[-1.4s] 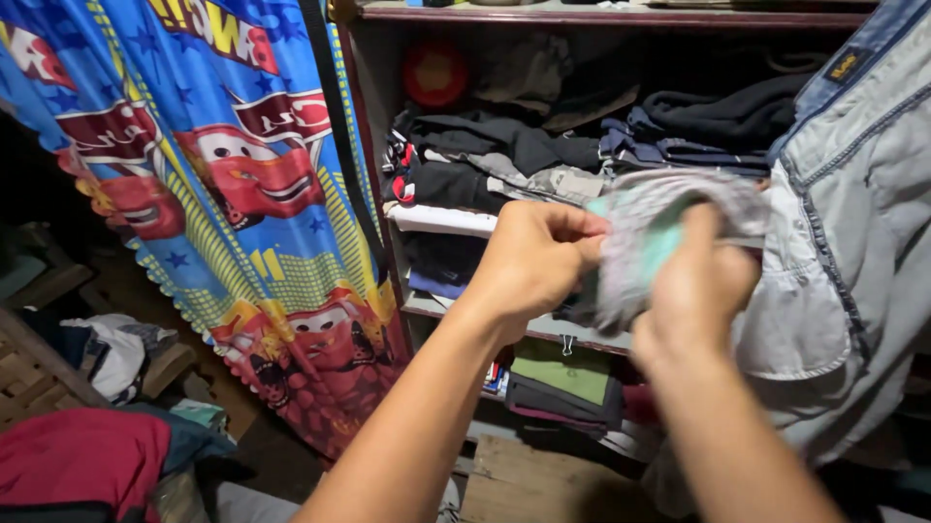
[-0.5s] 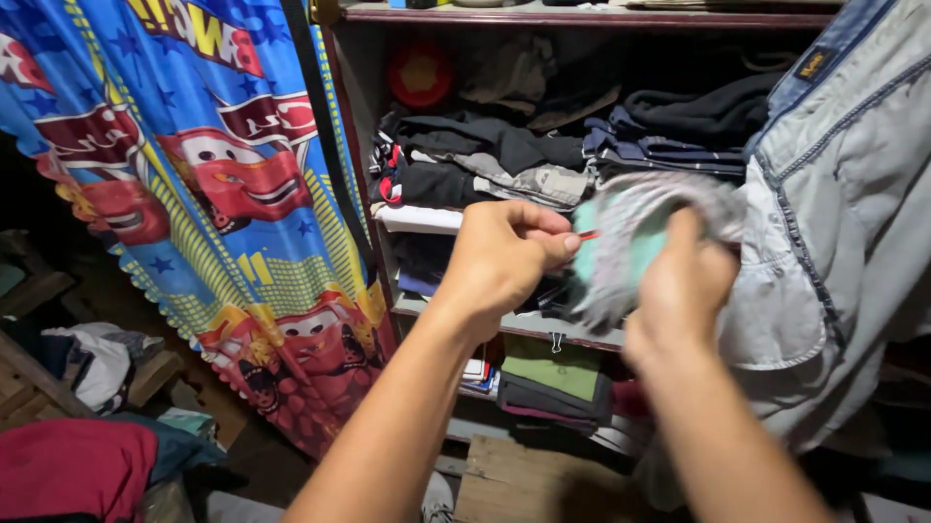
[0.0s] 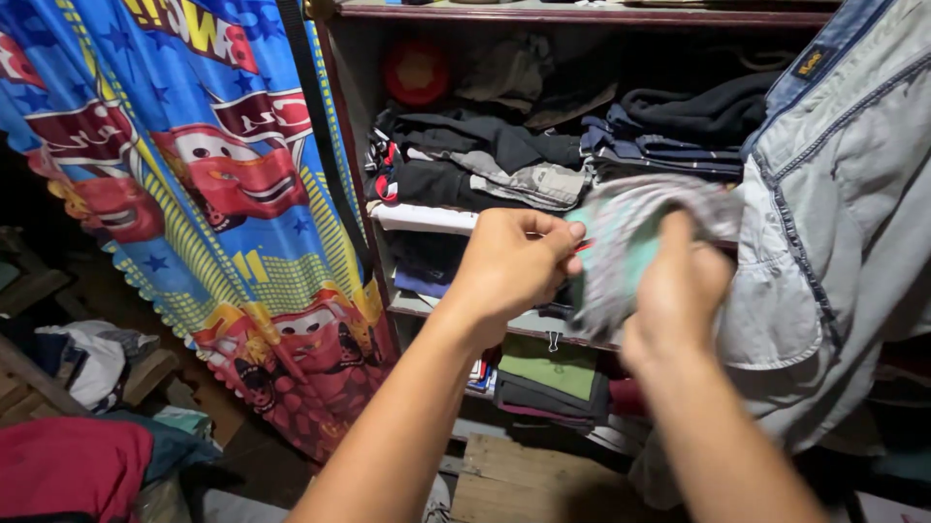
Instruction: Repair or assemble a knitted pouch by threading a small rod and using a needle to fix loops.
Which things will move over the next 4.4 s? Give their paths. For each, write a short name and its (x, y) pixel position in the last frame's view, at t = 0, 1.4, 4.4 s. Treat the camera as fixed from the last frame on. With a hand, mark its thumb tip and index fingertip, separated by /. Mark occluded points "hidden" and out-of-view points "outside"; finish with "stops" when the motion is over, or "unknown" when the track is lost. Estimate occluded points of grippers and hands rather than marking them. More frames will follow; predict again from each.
mint green knitted cloth with pale trim: (637, 243) (609, 228) (676, 246)
red and black striped pencil: (585, 244) (682, 157) (781, 160)
left hand: (581, 234)/(581, 254) (568, 244)/(570, 256) outside/(22, 104)
right hand: (676, 217)/(658, 248) (638, 196)/(606, 214) (737, 199)/(704, 207)

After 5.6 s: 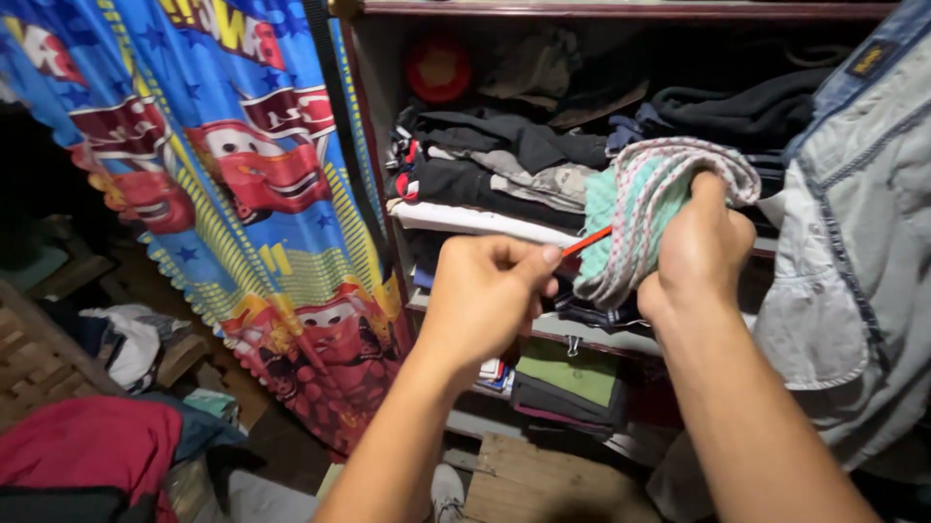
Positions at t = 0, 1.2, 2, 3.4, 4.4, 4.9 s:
mint green knitted cloth with pale trim: (647, 211) (578, 234) (649, 230) (622, 261) (588, 285) (579, 289)
red and black striped pencil: (591, 240) (675, 184) (588, 235) (558, 270) (661, 238) (656, 244)
left hand: (554, 251)/(549, 288) (547, 236)/(549, 268) (558, 248)/(557, 244) (537, 264)/(541, 288) (542, 283)/(534, 286) (521, 264)/(531, 288)
right hand: (708, 170)/(667, 176) (615, 208)/(589, 209) (701, 198)/(663, 219) (675, 221)/(636, 220) (642, 257)/(605, 260) (621, 270)/(595, 285)

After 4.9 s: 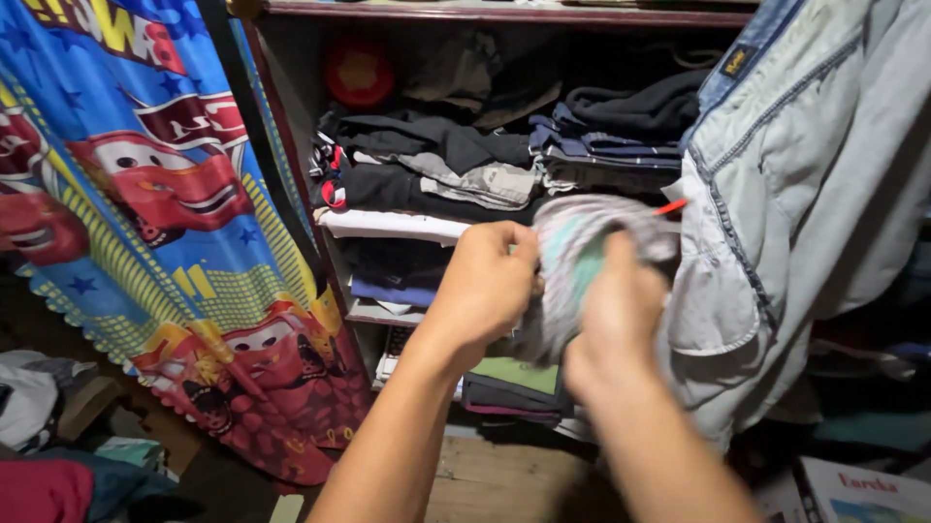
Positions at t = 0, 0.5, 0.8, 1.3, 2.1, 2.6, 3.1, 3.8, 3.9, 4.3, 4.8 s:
mint green knitted cloth with pale trim: (582, 261) (580, 232) (651, 190) (662, 158) (614, 182) (624, 189) (645, 177) (597, 188) (593, 181) (580, 190) (588, 199)
red and black striped pencil: (668, 208) (687, 180) (589, 199) (612, 187) (711, 93) (716, 107) (601, 187) (701, 124) (694, 108) (673, 121) (679, 143)
left hand: (538, 239)/(548, 262) (539, 226)/(538, 228) (560, 213)/(557, 213) (590, 175)/(593, 208) (580, 192)/(585, 203) (583, 183)/(586, 213) (583, 179)/(574, 213) (570, 195)/(568, 192) (566, 190)/(558, 190) (540, 193)/(544, 215) (556, 197)/(554, 196)
right hand: (622, 239)/(595, 257) (621, 208)/(591, 216) (701, 149)/(671, 168) (719, 122)/(684, 135) (648, 155)/(621, 159) (659, 159)/(631, 163) (691, 141)/(668, 159) (635, 161)/(603, 163) (634, 151)/(613, 162) (610, 165)/(571, 170) (621, 170)/(585, 167)

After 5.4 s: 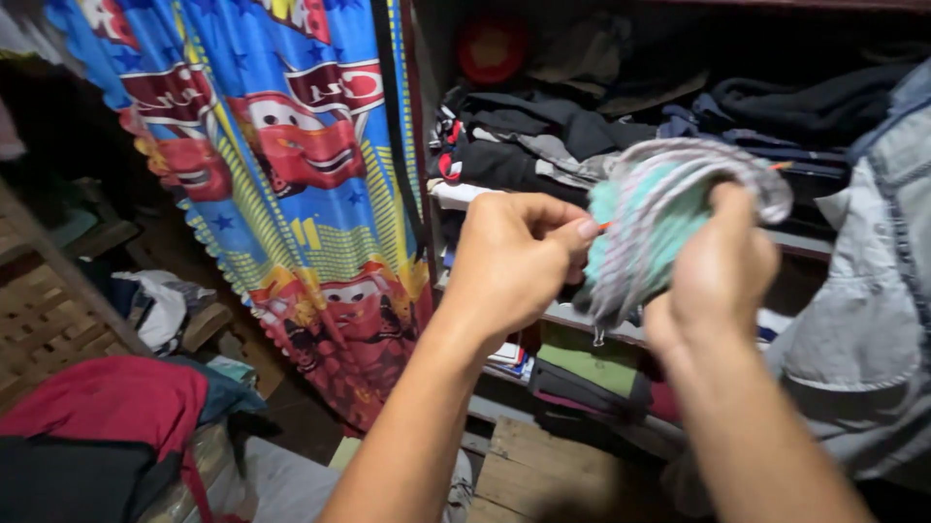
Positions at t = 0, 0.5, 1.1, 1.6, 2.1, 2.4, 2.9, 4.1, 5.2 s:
mint green knitted cloth with pale trim: (666, 218) (700, 216) (684, 237) (661, 251) (662, 256) (695, 245) (679, 212) (643, 205) (615, 229)
red and black striped pencil: (604, 227) (624, 229) (623, 234) (596, 245) (786, 234) (619, 250) (610, 238) (777, 149) (726, 158)
left hand: (595, 221)/(595, 227) (603, 215)/(607, 230) (600, 239)/(597, 228) (592, 223)/(599, 255) (602, 251)/(595, 245) (590, 269)/(585, 251) (591, 230)/(591, 255) (589, 197)/(594, 208) (577, 226)/(585, 238)
right hand: (727, 185)/(690, 180) (777, 182)/(728, 174) (757, 218)/(713, 215) (717, 224)/(679, 230) (719, 238)/(689, 246) (770, 212)/(732, 205) (745, 175)/(706, 174) (702, 179)/(663, 176) (665, 197)/(628, 202)

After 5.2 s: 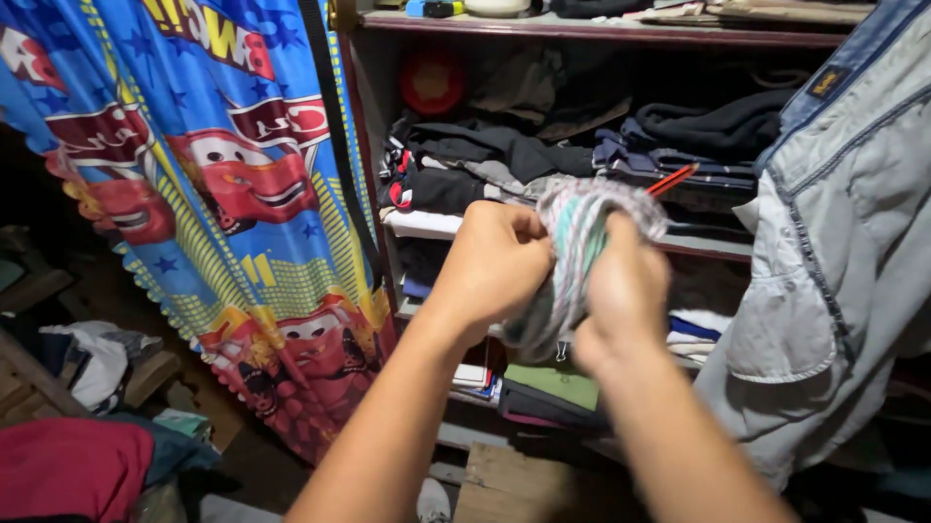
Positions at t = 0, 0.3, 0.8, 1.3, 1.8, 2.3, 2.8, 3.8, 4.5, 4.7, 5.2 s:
mint green knitted cloth with pale trim: (579, 247) (638, 215) (707, 191) (613, 240) (737, 220) (615, 247) (640, 242) (583, 239) (647, 205) (626, 226) (586, 237)
red and black striped pencil: (669, 182) (580, 235) (619, 215) (693, 154) (626, 224) (696, 173) (623, 203) (656, 169) (546, 203) (524, 102) outside
left hand: (547, 244)/(556, 256) (553, 219)/(573, 238) (557, 212)/(561, 224) (599, 213)/(596, 217) (543, 252)/(548, 256) (585, 241)/(593, 254) (551, 228)/(554, 239) (552, 218)/(551, 217) (474, 203)/(477, 201) (435, 75)/(441, 79) outside
right hand: (620, 217)/(589, 223) (704, 181)/(657, 176) (810, 161)/(749, 125) (633, 215)/(594, 216) (847, 187)/(779, 152) (658, 208)/(616, 218) (719, 204)/(647, 179) (636, 199)/(582, 195) (726, 155)/(667, 154) (710, 173)/(648, 174) (658, 172)/(597, 183)

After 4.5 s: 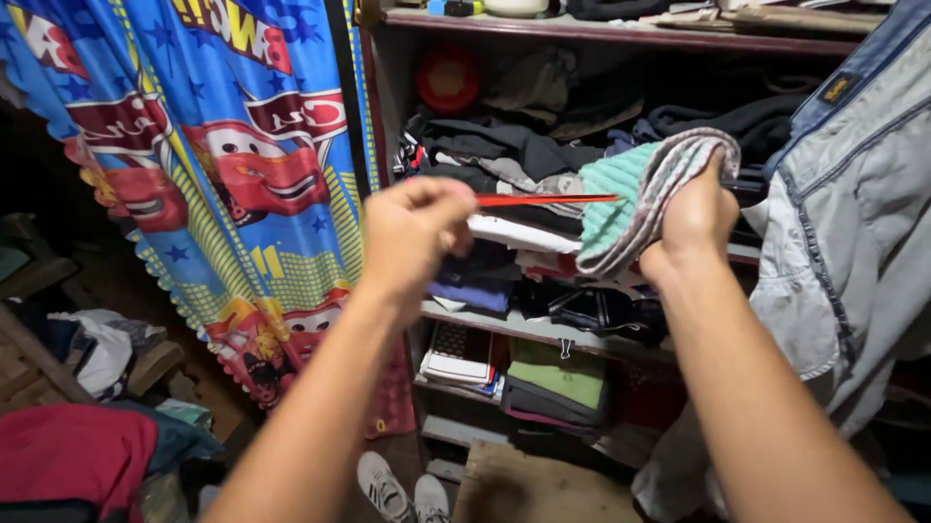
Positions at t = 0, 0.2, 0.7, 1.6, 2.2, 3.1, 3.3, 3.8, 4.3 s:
mint green knitted cloth with pale trim: (643, 199) (623, 220) (583, 232) (561, 239) (567, 237) (547, 230) (542, 228) (498, 268) (427, 339)
red and black striped pencil: (541, 199) (516, 100) outside outside outside outside hidden hidden hidden
left hand: (470, 200)/(473, 199) (428, 77)/(434, 80) outside outside outside outside (450, 48)/(460, 92) (457, 213)/(448, 215) (372, 267)/(369, 275)
right hand: (719, 146)/(662, 148) (704, 164)/(643, 168) (652, 166)/(592, 178) (624, 175)/(571, 186) (632, 176)/(580, 192) (601, 171)/(547, 175) (625, 167)/(546, 163) (606, 183)/(503, 203) (473, 304)/(440, 297)

